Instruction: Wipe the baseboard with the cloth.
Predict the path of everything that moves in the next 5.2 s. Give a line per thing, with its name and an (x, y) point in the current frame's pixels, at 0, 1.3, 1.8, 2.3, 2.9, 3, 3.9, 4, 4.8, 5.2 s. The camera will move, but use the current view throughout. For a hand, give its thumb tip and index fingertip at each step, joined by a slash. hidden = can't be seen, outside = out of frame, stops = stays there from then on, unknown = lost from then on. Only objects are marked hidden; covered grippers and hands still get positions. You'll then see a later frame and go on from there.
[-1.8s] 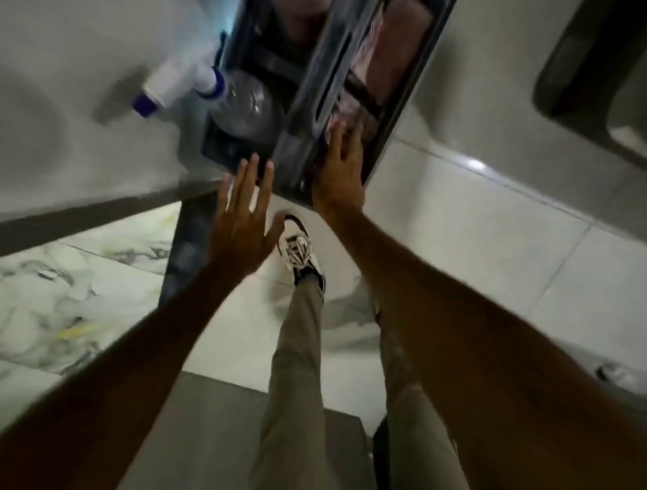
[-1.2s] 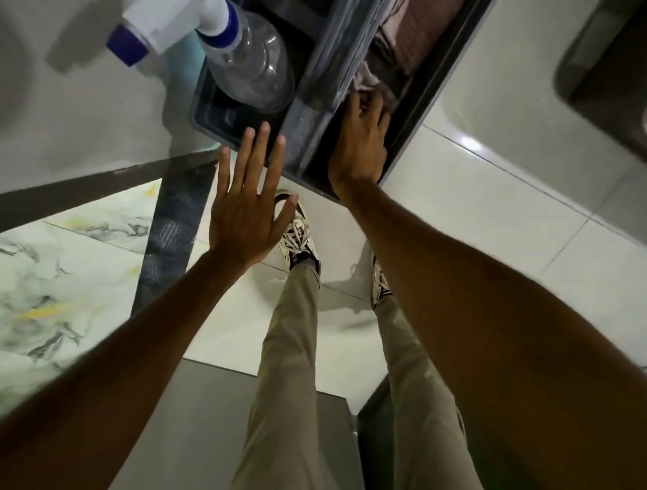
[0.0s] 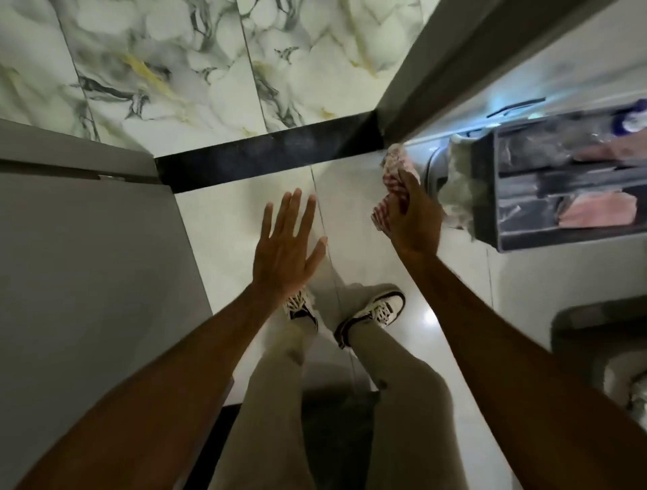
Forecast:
pink and white checked cloth: (393, 185) (357, 124) (364, 130) (367, 142) (361, 118) (361, 137) (324, 127) (311, 145) (309, 141) (288, 160)
left hand: (326, 235)/(311, 195) (307, 191)/(306, 171) (306, 190)/(305, 171) (306, 190)/(305, 170) (306, 190)/(304, 171) (306, 189)/(305, 170) (303, 189)/(301, 169) (300, 192)/(296, 172) (287, 201)/(281, 182) (282, 200)/(272, 181)
right hand: (393, 190)/(404, 166) (349, 137)/(359, 122) (355, 142)/(364, 127) (357, 154)/(366, 139) (353, 130)/(362, 114) (353, 150)/(359, 133) (317, 137)/(324, 120) (308, 159)/(309, 141) (305, 153)/(307, 135) (292, 177)/(286, 161)

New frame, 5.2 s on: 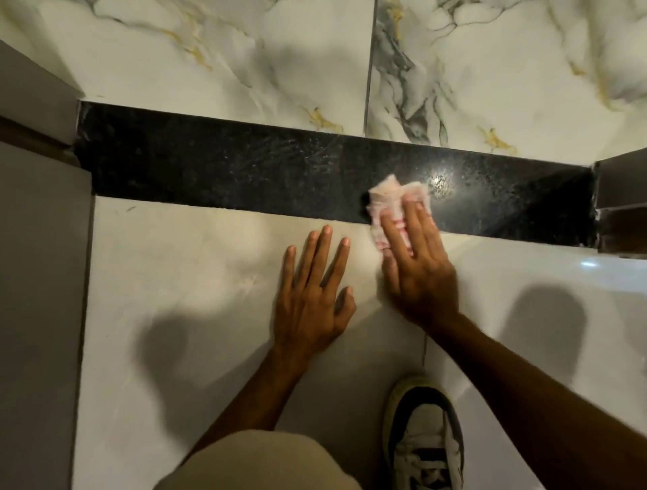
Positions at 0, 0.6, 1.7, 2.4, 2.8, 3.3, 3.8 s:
pink and white checked cloth: (398, 207) (364, 185) (252, 140) (83, 126) (93, 112) (212, 138) (433, 155)
left hand: (345, 287)/(340, 239) (250, 307)/(228, 267) (174, 287)/(135, 261) (173, 287)/(131, 264) (173, 288)/(130, 262) (226, 290)/(191, 256) (366, 292)/(360, 243)
right hand: (390, 246)/(391, 207) (351, 220)/(358, 179) (241, 173)/(242, 130) (96, 173)/(72, 121) (99, 155)/(78, 102) (224, 177)/(204, 129) (420, 190)/(431, 145)

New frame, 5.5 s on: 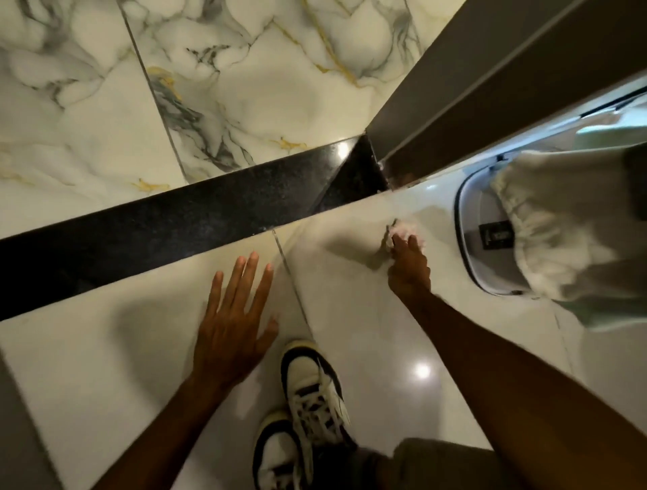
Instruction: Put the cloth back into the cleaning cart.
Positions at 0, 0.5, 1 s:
pink and white checked cloth: (404, 237) hidden outside

